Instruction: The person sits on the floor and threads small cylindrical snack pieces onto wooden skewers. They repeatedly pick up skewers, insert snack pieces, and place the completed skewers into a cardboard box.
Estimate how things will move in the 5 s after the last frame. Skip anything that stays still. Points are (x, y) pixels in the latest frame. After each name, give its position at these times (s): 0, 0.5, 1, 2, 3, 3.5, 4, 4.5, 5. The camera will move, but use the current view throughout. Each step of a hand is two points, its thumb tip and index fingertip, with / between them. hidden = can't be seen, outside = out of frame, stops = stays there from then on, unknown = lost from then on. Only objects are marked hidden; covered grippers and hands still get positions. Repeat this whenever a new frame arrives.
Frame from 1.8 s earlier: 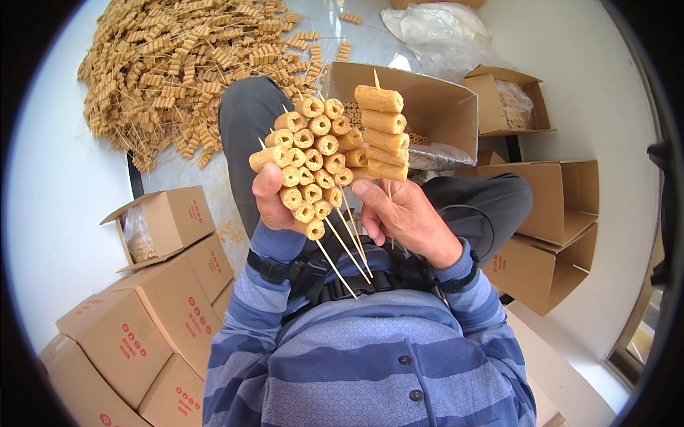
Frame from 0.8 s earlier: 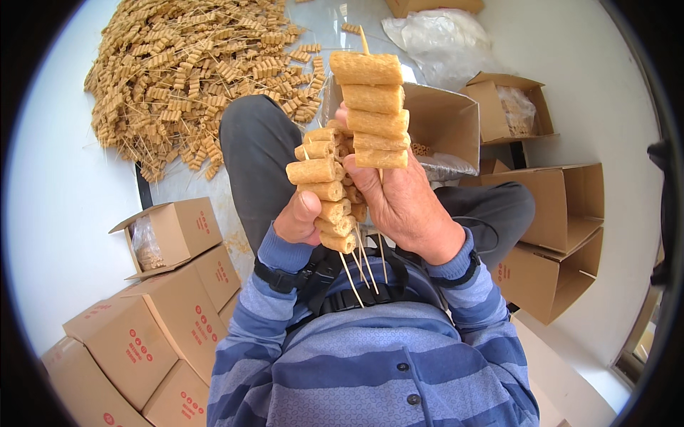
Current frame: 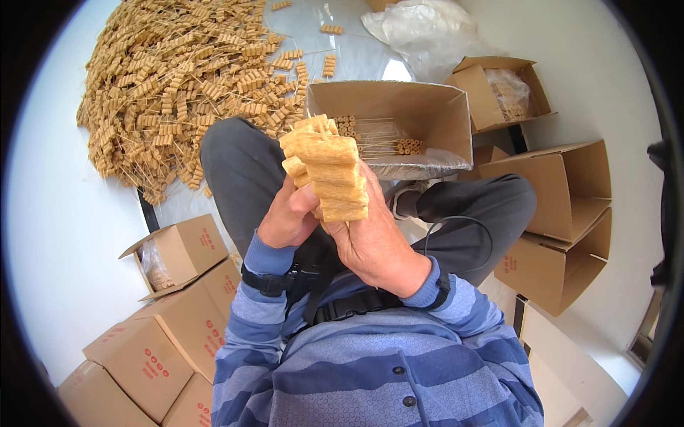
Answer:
bunch of snack skewers: (312, 155) (389, 122) (411, 137) (404, 143) (397, 147) (396, 147) (395, 150) (396, 147) (394, 140)
single snack skewer: (337, 179) (517, 139) (465, 145) (451, 156) (448, 155) (447, 151) (446, 150) (445, 145) (449, 142)
left hand: (312, 184)/(326, 147) (396, 140)/(385, 98) (405, 149)/(408, 118) (398, 137)/(414, 121) (391, 145)/(399, 121) (391, 146)/(398, 119) (390, 136)/(390, 121) (388, 138)/(394, 122) (384, 148)/(394, 137)
right hand: (319, 212)/(327, 154) (488, 141)/(484, 136) (455, 157)/(455, 162) (449, 176)/(457, 158) (448, 175)/(456, 156) (448, 172)/(456, 153) (446, 172)/(454, 154) (447, 168)/(453, 152) (446, 166)/(454, 152)

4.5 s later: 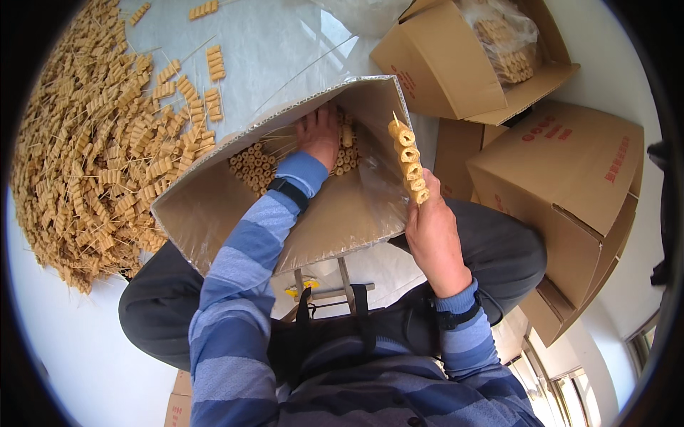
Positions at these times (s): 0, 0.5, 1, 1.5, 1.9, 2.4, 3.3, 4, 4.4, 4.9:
single snack skewer: (409, 160) (415, 155) (411, 156) (408, 157) (405, 157) (403, 157) (400, 156) stops
left hand: (328, 134)/(330, 107) (326, 153)/(335, 131) (303, 139)/(299, 125) (310, 135)/(303, 123) (312, 141)/(311, 139) (309, 135)/(306, 132) (299, 129)/(298, 125) (312, 131)/(313, 125) (314, 134)/(310, 120) (322, 125)/(318, 107)

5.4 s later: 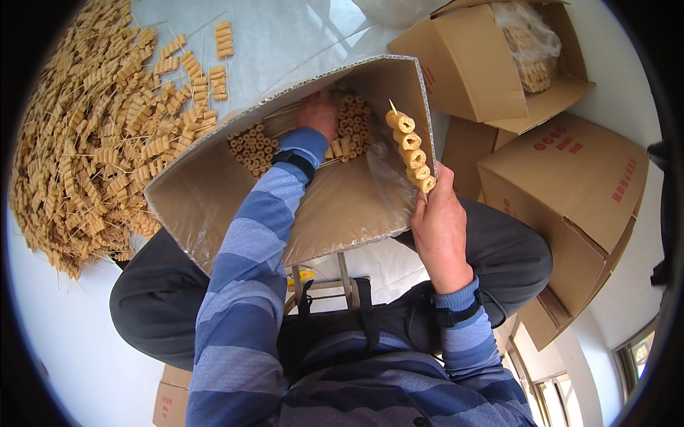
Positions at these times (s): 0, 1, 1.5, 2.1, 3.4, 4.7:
left hand: (331, 108)/(336, 92) (317, 125)/(315, 117) (315, 115)/(312, 107) (317, 119)/(314, 114) (325, 102)/(318, 94) (347, 103)/(337, 84)

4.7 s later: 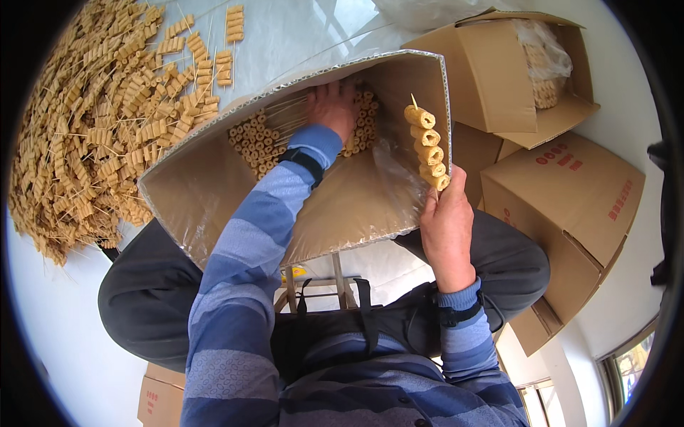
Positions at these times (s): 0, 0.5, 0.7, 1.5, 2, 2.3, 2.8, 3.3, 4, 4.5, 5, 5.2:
single snack skewer: (429, 147) (436, 147) (436, 145) (428, 140) (419, 131) (416, 130) (411, 128) (407, 138) (412, 134) (485, 171) (367, 130) (367, 130)
plastic-lined open cardboard box: (312, 160) (314, 164) (314, 163) (313, 159) (306, 150) (305, 149) (303, 148) (300, 149) (304, 150) (320, 155) stops
left hand: (355, 100)/(347, 81) (367, 86)/(355, 74) (358, 89)/(351, 76) (349, 95)/(358, 76) (327, 137)/(333, 121) (327, 152)/(326, 140) (310, 103)/(311, 90) (327, 89)/(330, 78) (325, 123)/(330, 99) (311, 109)/(312, 96) (306, 96)/(308, 82) (306, 91)/(309, 76)
right hand: (429, 194)/(446, 164) (430, 193)/(446, 162) (431, 192)/(447, 163) (428, 182)/(439, 159) (427, 181)/(437, 158) (426, 180)/(436, 159) (424, 182)/(436, 158) (423, 187)/(434, 160) (422, 183)/(433, 164) (469, 237)/(477, 226) (419, 212)/(419, 205) (370, 151)/(370, 141)

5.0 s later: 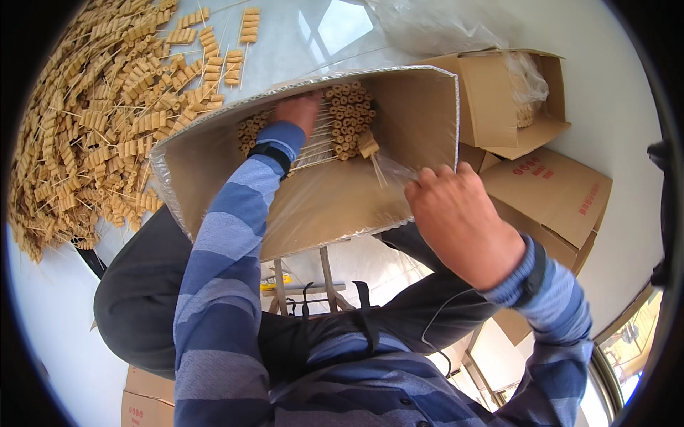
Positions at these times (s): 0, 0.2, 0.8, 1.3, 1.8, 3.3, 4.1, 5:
plastic-lined open cardboard box: (318, 162) (318, 162) (318, 162) (318, 162) (318, 162) (318, 162) (318, 162) (343, 183)
left hand: (310, 105)/(312, 92) (311, 100)/(314, 86) (311, 91)/(307, 86) (312, 91)/(306, 87) (312, 91)/(308, 88) (332, 94)/(334, 82) (328, 106)/(327, 94) (340, 123)/(347, 108)
right hand: (429, 208)/(429, 202) (381, 157)/(379, 149) (347, 102)/(332, 83) (341, 99)/(329, 89) (341, 102)/(331, 93) (359, 100)/(353, 89) (366, 101)/(355, 83) (385, 124)/(375, 110)

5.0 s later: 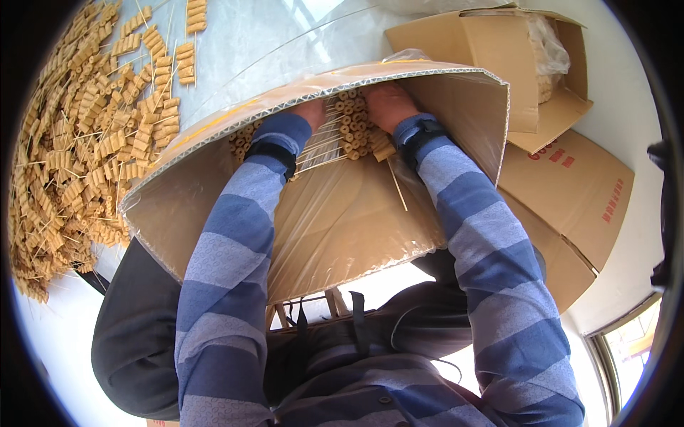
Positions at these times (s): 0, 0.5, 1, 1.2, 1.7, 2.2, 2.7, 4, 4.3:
plastic-lined open cardboard box: (326, 176) (328, 177) (328, 179) (327, 179) (336, 176) (336, 176) (336, 176) (344, 174) (339, 169)
left hand: (318, 103)/(326, 85) (316, 105)/(321, 86) (300, 104)/(310, 90) (306, 112)/(310, 97) (304, 110)/(290, 99) (323, 97)/(310, 87) (324, 79)/(319, 75) (321, 94)/(323, 81) (311, 100)/(314, 92)
right hand: (372, 100)/(360, 84) (370, 102)/(359, 85) (367, 98)/(356, 85) (367, 97)/(354, 87) (359, 98)/(345, 84) (351, 101)/(347, 88) (354, 105)/(355, 88) (459, 143)/(470, 143) (462, 139)/(472, 140)

